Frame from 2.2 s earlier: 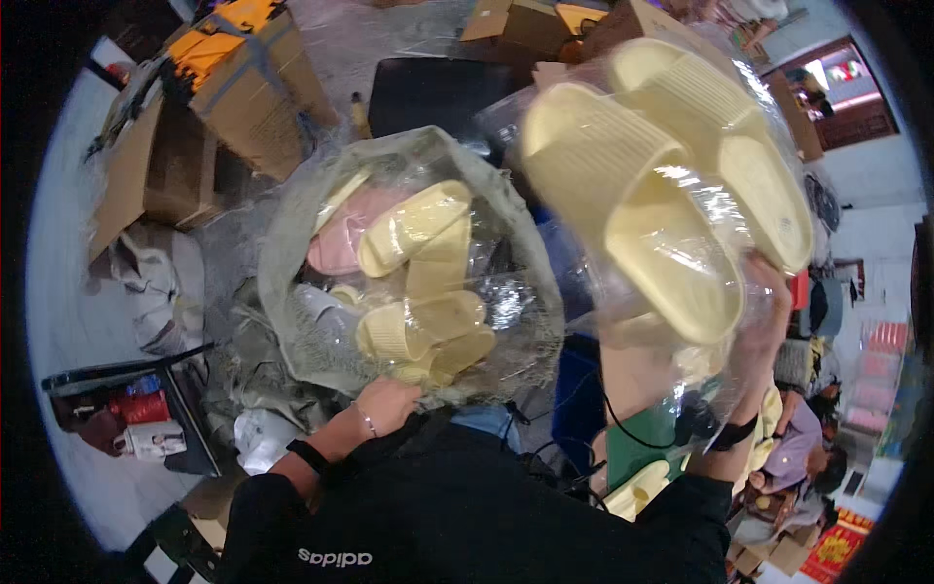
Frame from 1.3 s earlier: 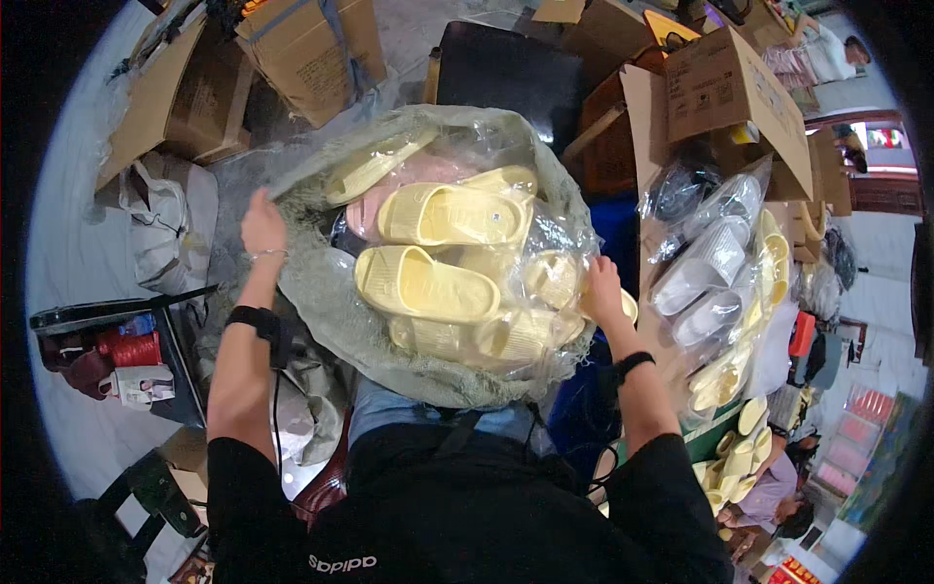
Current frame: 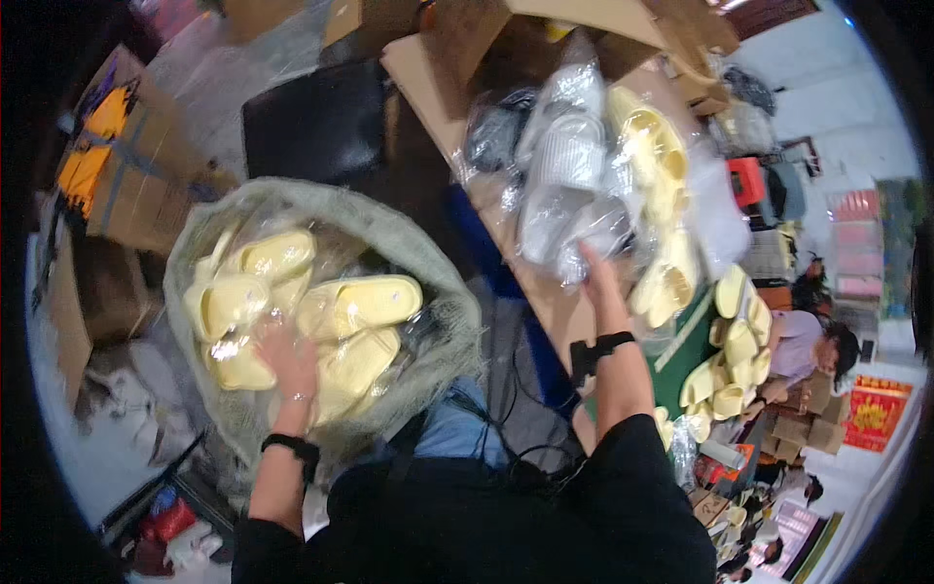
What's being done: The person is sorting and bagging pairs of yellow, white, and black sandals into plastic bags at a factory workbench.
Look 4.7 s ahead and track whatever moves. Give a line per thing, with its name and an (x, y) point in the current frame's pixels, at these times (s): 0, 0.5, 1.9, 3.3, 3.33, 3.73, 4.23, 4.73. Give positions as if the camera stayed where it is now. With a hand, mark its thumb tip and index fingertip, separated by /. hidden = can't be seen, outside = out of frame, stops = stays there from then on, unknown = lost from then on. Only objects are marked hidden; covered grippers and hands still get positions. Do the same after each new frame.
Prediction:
green woven sack: (321, 314) (321, 314) (321, 314) (329, 319) (330, 317) (341, 311) (346, 311) (327, 320)
bagged pair of white sandals: (572, 201) (394, 306) (375, 249) (361, 251) stops
bagged pair of yellow sandals: (648, 149) (648, 149) (640, 151) (361, 381) stops
bagged pair of yellow sandals: (664, 282) (664, 282) (664, 282) (664, 282) (664, 282) (667, 275) (685, 262) (600, 176)
left hand: (320, 340)/(296, 311) (302, 345)/(279, 322) (390, 259)/(369, 223) (467, 421)/(449, 426) (464, 417)/(445, 423) (462, 411)/(440, 414) (464, 410)/(445, 414) (489, 439)/(472, 437)
right hand: (589, 246)/(590, 241) (477, 340)/(461, 330) (635, 196)/(654, 205) (464, 310)/(454, 294) (499, 282)/(500, 263) (640, 288)/(676, 292) (674, 277)/(682, 277) (620, 288)/(635, 268)

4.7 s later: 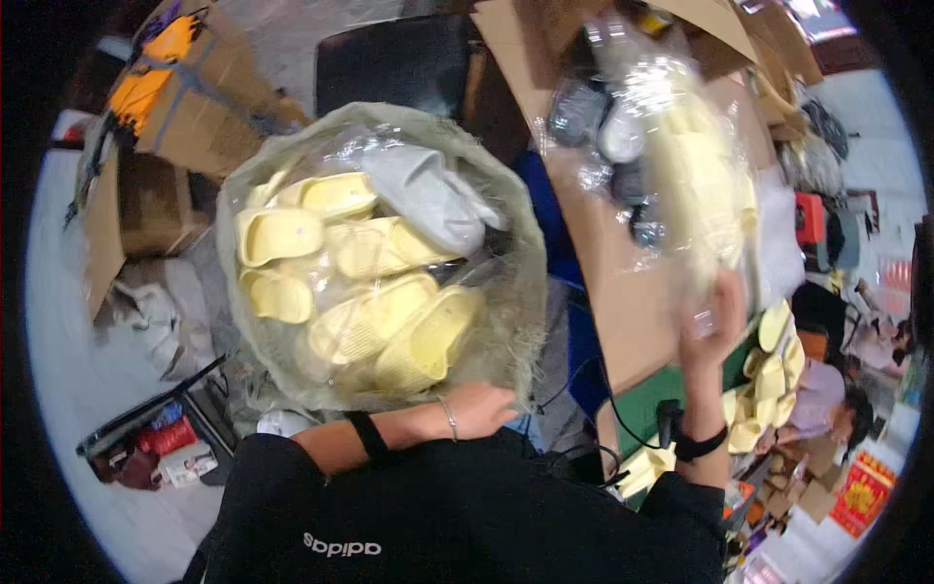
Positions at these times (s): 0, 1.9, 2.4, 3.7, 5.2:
green woven sack: (379, 260) (339, 275) (379, 242) (361, 254) (354, 257)
bagged pair of yellow sandals: (741, 204) (466, 171) (384, 220) (378, 242) (378, 242)
bagged pair of black sandals: (636, 201) (636, 201) (636, 201) (318, 280) (316, 226)
left hand: (516, 416)/(500, 410) (515, 386)/(515, 384) (408, 265)/(392, 220) (268, 311)/(239, 293) (320, 187)/(294, 178)
right hand: (688, 295)/(707, 278) (601, 278)/(593, 255) (529, 252)/(525, 225) (406, 258)/(409, 244) (475, 109)/(474, 104)

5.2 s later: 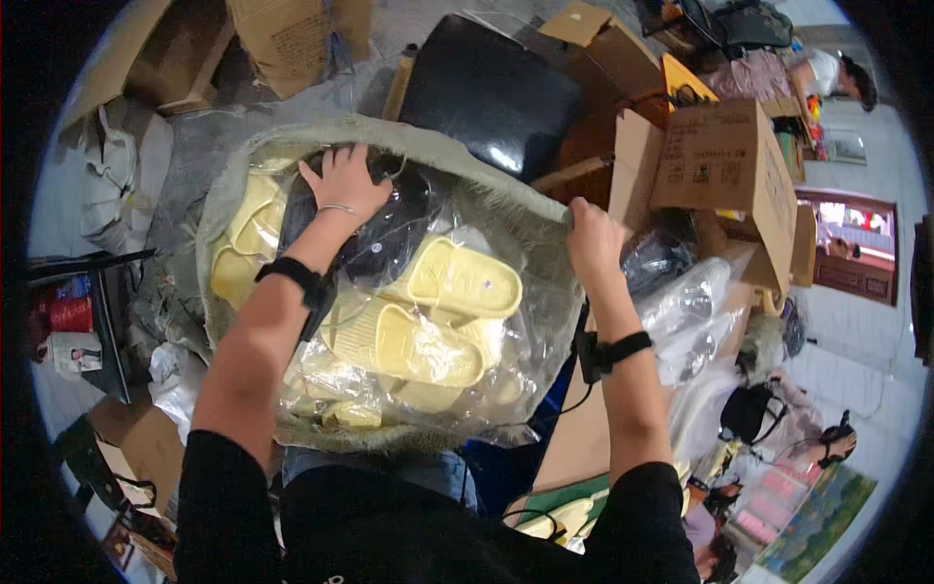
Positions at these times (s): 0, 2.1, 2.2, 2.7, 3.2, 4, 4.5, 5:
green woven sack: (387, 285) (471, 325) (458, 346) (381, 346) (401, 367) (435, 324) (485, 336) (428, 301)
bagged pair of black sandals: (365, 226) (351, 195) stops
bagged pair of white sandals: (693, 347) (676, 355) (678, 335) (618, 397) (475, 382) (492, 358) (466, 282) (491, 273)
bagged pair of white sandals: (683, 299) (683, 299) (683, 299) (683, 299) (683, 299) (683, 299) (683, 299) (662, 294)
left hand: (392, 186)/(369, 155) (567, 444)/(547, 440) (580, 440)/(569, 425) (598, 480)/(612, 458) (602, 503)/(612, 481) (464, 402)/(517, 361) (498, 333)/(523, 265) (489, 427)/(482, 378)
right hand: (583, 223)/(586, 218) (689, 367)/(682, 366) (703, 358)/(693, 361) (710, 415)/(696, 399) (553, 336)/(553, 341) (633, 319)/(635, 300) (628, 348)/(632, 333) (648, 331)/(651, 331)

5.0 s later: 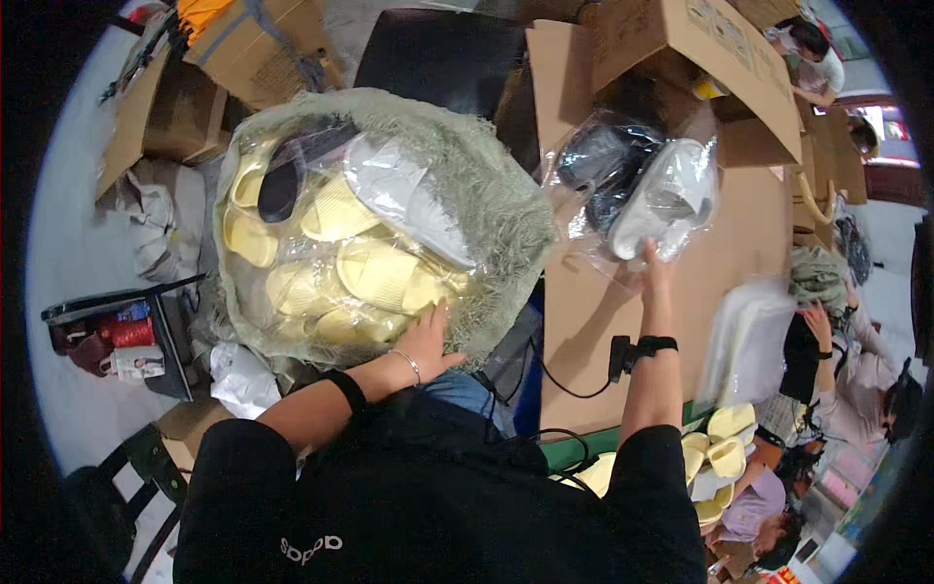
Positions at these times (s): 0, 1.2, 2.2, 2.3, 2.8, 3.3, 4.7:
green woven sack: (376, 231) (384, 242) (364, 231) (369, 227) (352, 239) (340, 238) (321, 253)
bagged pair of white sandals: (665, 200) (700, 198) (395, 289) stops
bagged pair of black sandals: (606, 164) (606, 164) (606, 164) (629, 176) (630, 172) (422, 151) (280, 275)
red-backed chair: (238, 478) (238, 478) (238, 478) (238, 478) (238, 478) (238, 478) (306, 474)
left hand: (458, 352)/(446, 300) (431, 413)/(458, 400) (416, 375)/(438, 338) (424, 376)/(441, 341) (401, 378)/(397, 355) (251, 304)/(245, 302) (279, 483)/(279, 477)
right hand: (648, 238)/(661, 242) (720, 242)/(713, 221) (562, 222)/(571, 210) (637, 222)/(654, 214) (655, 204)/(647, 193) (571, 287)/(547, 249) (340, 285)/(338, 279)

